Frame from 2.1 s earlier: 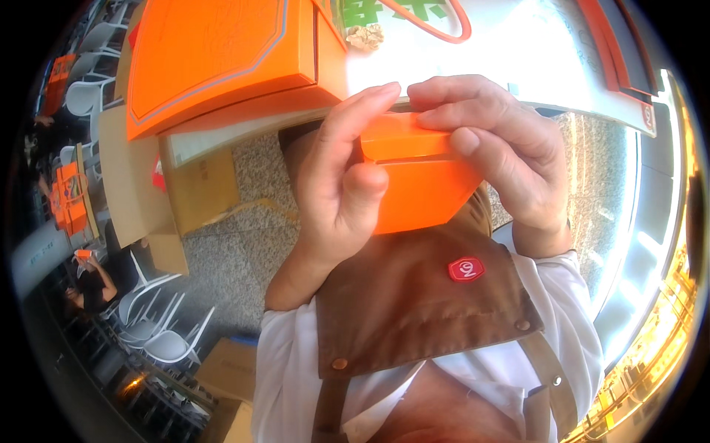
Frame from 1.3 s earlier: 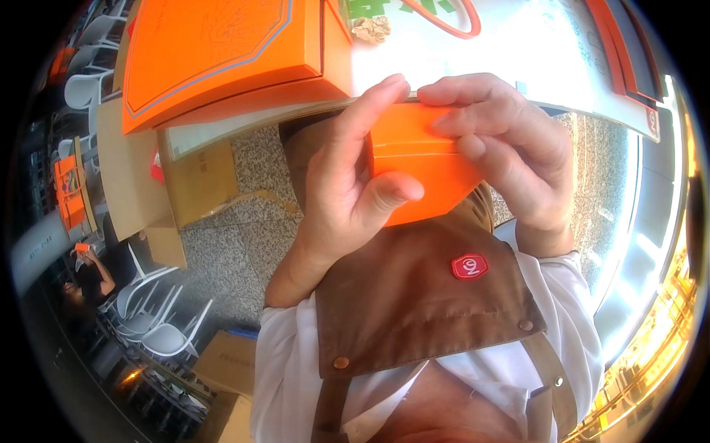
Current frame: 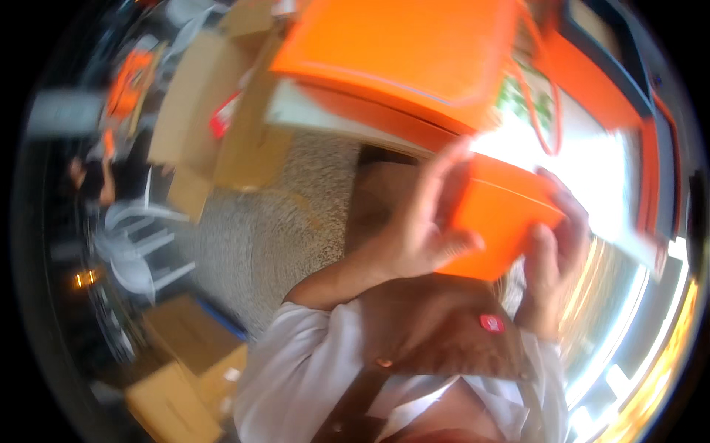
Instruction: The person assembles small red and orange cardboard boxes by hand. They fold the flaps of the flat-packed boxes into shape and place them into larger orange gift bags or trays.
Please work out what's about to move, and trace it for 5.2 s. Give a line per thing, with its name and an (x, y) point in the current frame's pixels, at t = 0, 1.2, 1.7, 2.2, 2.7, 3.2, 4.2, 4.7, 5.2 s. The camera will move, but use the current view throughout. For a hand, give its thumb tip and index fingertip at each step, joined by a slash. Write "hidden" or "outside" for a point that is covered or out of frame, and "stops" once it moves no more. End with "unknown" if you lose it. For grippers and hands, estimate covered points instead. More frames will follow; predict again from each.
orange gift box lid with purple emblem: (399, 47) (399, 47) (399, 47) (429, 10) (406, 21) (411, 17) outside hidden (661, 97)
orange gift box with navy rim and handles: (377, 116) (377, 116) (377, 116) (382, 118) (381, 122) (383, 122) (401, 37) stops
empty orange gift box with navy rim and handles: (593, 61) (593, 61) (593, 61) (593, 61) (597, 50) (614, 53) (619, 68) stops
left hand: (479, 243)/(461, 146) (280, 148)/(283, 143) (238, 93)/(250, 74) (283, 54)/(291, 31) (290, 73)/(290, 50) (302, 76)/(298, 49) (314, 46)/outside unknown
right hand: (538, 224)/(551, 190) (633, 130)/(629, 116) (516, 105)/(527, 76) (458, 100)/(510, 46) (591, 63)/(602, 52) (631, 66)/(637, 62) (477, 143)/(516, 59) (505, 112)/(552, 65) (639, 176)/(636, 143)

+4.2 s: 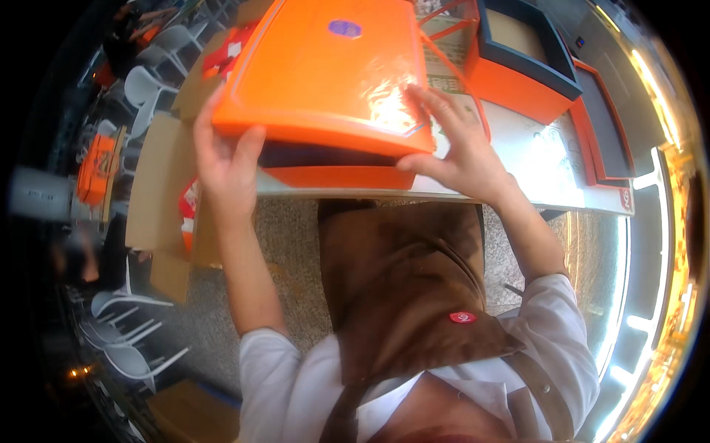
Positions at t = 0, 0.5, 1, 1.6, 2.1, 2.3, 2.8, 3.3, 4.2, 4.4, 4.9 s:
orange gift box lid with purple emblem: (331, 69) (555, 67) (532, 53) (613, 128) stops
orange gift box with navy rim and handles: (338, 166) (338, 166) (338, 166) (338, 166) (338, 166) (354, 91) (365, 93) (348, 89) (388, 6) stops
red flat-packed box with white flaps: hidden (352, 65) (352, 65) (352, 65) (352, 65) (352, 65) (363, 57) (362, 50) (402, 61) (378, 91) (407, 122)
left hand: (262, 125)/(226, 89) (542, 102)/(591, 40) (499, 225)/(533, 196) (409, 199)/(414, 176) (235, 151)/(224, 132) (258, 143)/(263, 124) (298, 143)/(297, 121) (319, 136)/(309, 115) (319, 141)/(308, 114) (342, 146)/(345, 127) (348, 159)/(364, 148)
right hand: (405, 169)/(418, 89) (419, 135)/(447, 82) (557, 134)/(547, 108) (617, 165)/(603, 162) (546, 173)/(537, 166) (492, 151)/(492, 129) (396, 101)/(402, 61) (409, 67)/(412, 63) (447, 125)/(438, 103) (443, 164)/(433, 137) (507, 159)/(452, 132)

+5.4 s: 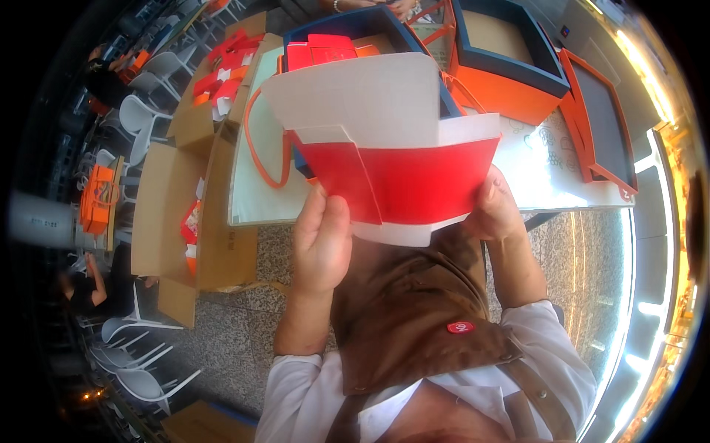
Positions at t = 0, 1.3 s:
red flat-packed box with white flaps: (388, 161) (387, 277)
left hand: (334, 200)/(340, 163) (352, 267)/(357, 239)
right hand: (489, 188)/(433, 159) (417, 280)/(405, 277)

